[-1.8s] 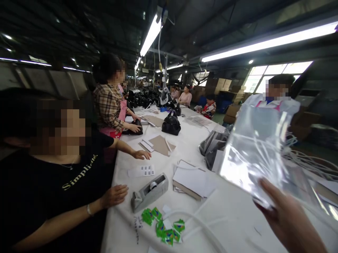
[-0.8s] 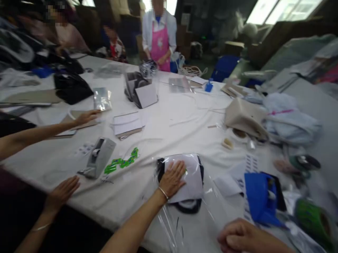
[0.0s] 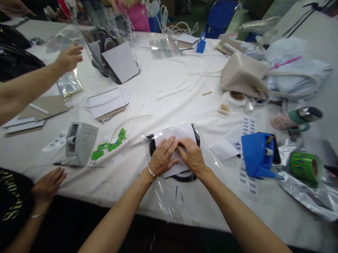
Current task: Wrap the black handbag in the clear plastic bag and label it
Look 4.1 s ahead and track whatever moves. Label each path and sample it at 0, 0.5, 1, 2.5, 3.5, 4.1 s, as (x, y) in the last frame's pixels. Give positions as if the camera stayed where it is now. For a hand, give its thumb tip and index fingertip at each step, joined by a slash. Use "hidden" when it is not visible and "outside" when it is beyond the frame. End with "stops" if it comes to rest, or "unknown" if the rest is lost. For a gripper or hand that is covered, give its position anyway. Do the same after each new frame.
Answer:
left hand: (178, 159)/(176, 142) (152, 169)/(152, 172) (152, 182)/(153, 184) (154, 191)/(160, 190) (172, 174)/(171, 172) (172, 161)/(169, 164)
right hand: (178, 145)/(175, 143) (170, 157)/(172, 142) (166, 162)/(173, 142) (167, 166)/(174, 146) (168, 164)/(174, 146) (171, 165)/(178, 147)

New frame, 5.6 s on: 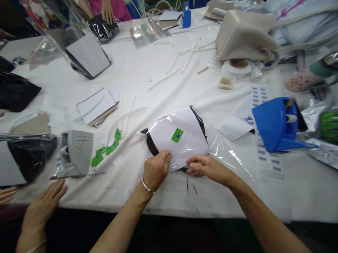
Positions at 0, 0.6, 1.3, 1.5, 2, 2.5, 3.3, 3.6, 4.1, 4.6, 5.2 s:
black handbag in clear plastic bag with white card: (177, 139) (178, 139) (176, 139) (176, 138) (178, 141) (178, 142) (179, 140) (179, 140) (179, 143) (177, 145) (175, 146)
strip of clear tape: hidden hidden hidden hidden (314, 138) (268, 165) (191, 141) (188, 144) hidden hidden hidden
left hand: (169, 155)/(169, 158) (168, 153)/(168, 156) (166, 157)/(177, 149) (167, 157)/(176, 148) (168, 157)/(176, 149) (168, 157)/(176, 149) (171, 156)/(178, 148) (170, 156)/(176, 148) (167, 151)/(141, 144) (165, 153)/(167, 154) (169, 171)/(173, 170)
right hand: (190, 162)/(188, 165) (195, 159)/(194, 157) (313, 153)/(306, 144) (336, 142)/(316, 140) (323, 140)/(313, 139) (273, 163)/(269, 164) (191, 142)/(196, 138) (188, 144)/(195, 140) (205, 133)/(203, 129) (198, 182)/(197, 184) (206, 199)/(193, 195)

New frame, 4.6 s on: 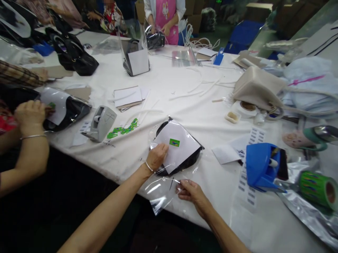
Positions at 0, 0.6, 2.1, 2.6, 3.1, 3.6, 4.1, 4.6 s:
strip of clear tape: hidden hidden hidden hidden hidden (277, 186) (277, 201) (174, 169)
left hand: (165, 149)/(167, 150) (164, 162)/(167, 163) (167, 156)/(167, 160) (167, 154)/(167, 155) stops
right hand: (182, 179)/(180, 183) (184, 192)/(175, 183) (178, 162)/(178, 163) (184, 163)/(185, 165) (265, 185)/(270, 184) (281, 179)/(277, 179) (279, 197)/(282, 202) (178, 168)/(181, 173)

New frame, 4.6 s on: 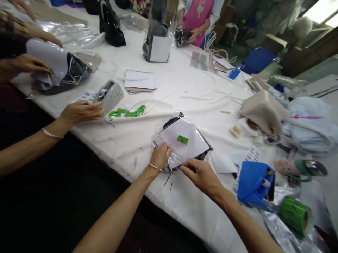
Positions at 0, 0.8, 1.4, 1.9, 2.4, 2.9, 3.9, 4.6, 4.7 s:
strip of clear tape: (178, 167) (177, 142) (172, 148) hidden hidden hidden hidden hidden hidden
strip of clear tape: hidden hidden hidden hidden hidden (297, 216) hidden (155, 160) (155, 161)
left hand: (169, 149)/(169, 150) (168, 149)/(169, 147) (165, 153)/(164, 152) (151, 172)/(148, 172) (157, 161)/(149, 158) (159, 160)/(149, 156) (154, 163)/(149, 158) stops
right hand: (184, 166)/(185, 172) (176, 141)/(178, 140) (176, 147)/(172, 150) (174, 148)/(172, 148) (172, 147)/(170, 146) (298, 213)/(292, 209) unknown

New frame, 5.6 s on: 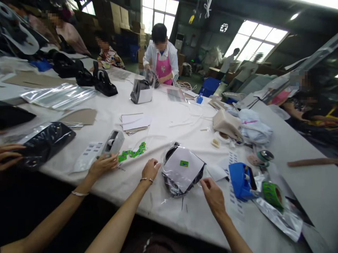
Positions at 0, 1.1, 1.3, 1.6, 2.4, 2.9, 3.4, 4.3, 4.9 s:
black handbag in clear plastic bag with white card: (183, 169) (189, 167) (187, 164) (187, 164) (190, 162) (190, 160) (188, 162) (191, 160) (191, 164)
left hand: (159, 165)/(158, 165) (182, 150)/(177, 149) (181, 152)/(176, 149) (180, 152)/(174, 148) (180, 150)/(177, 149) (179, 150)/(176, 144) (179, 150)/(174, 148) (180, 150)/(178, 147) (183, 151)/(183, 154)
right hand: (199, 180)/(200, 182) (180, 149)/(174, 144) (180, 146)/(177, 145) (183, 140)/(178, 137) (179, 145)/(175, 147) (182, 143)/(174, 145) (186, 135)/(183, 137) (183, 150)/(181, 149) (188, 159)/(184, 154)

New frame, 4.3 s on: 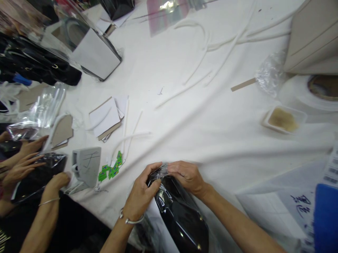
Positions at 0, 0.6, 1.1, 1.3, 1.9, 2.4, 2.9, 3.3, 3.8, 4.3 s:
black handbag in clear plastic bag with white card: (177, 214) (175, 227) (166, 224) (166, 224) (164, 228) (171, 241) (173, 230) (171, 232) (169, 241) (166, 244)
strip of clear tape: hidden hidden hidden outside outside (216, 223) (170, 178) hidden hidden hidden
left hand: (160, 179)/(162, 165) (164, 185)/(169, 183) (166, 182)/(169, 173) (166, 182)/(168, 173) (167, 182)/(168, 175) (165, 185)/(168, 186) (165, 185)/(169, 186) (165, 184)/(168, 185) (166, 184)/(170, 182) outside/(199, 238)
right hand: (170, 171)/(166, 171) (176, 201)/(169, 185) outside outside outside (223, 234)/(217, 213) (166, 180)/(175, 180) (179, 180)/(178, 173) (175, 207)/(169, 182) outside

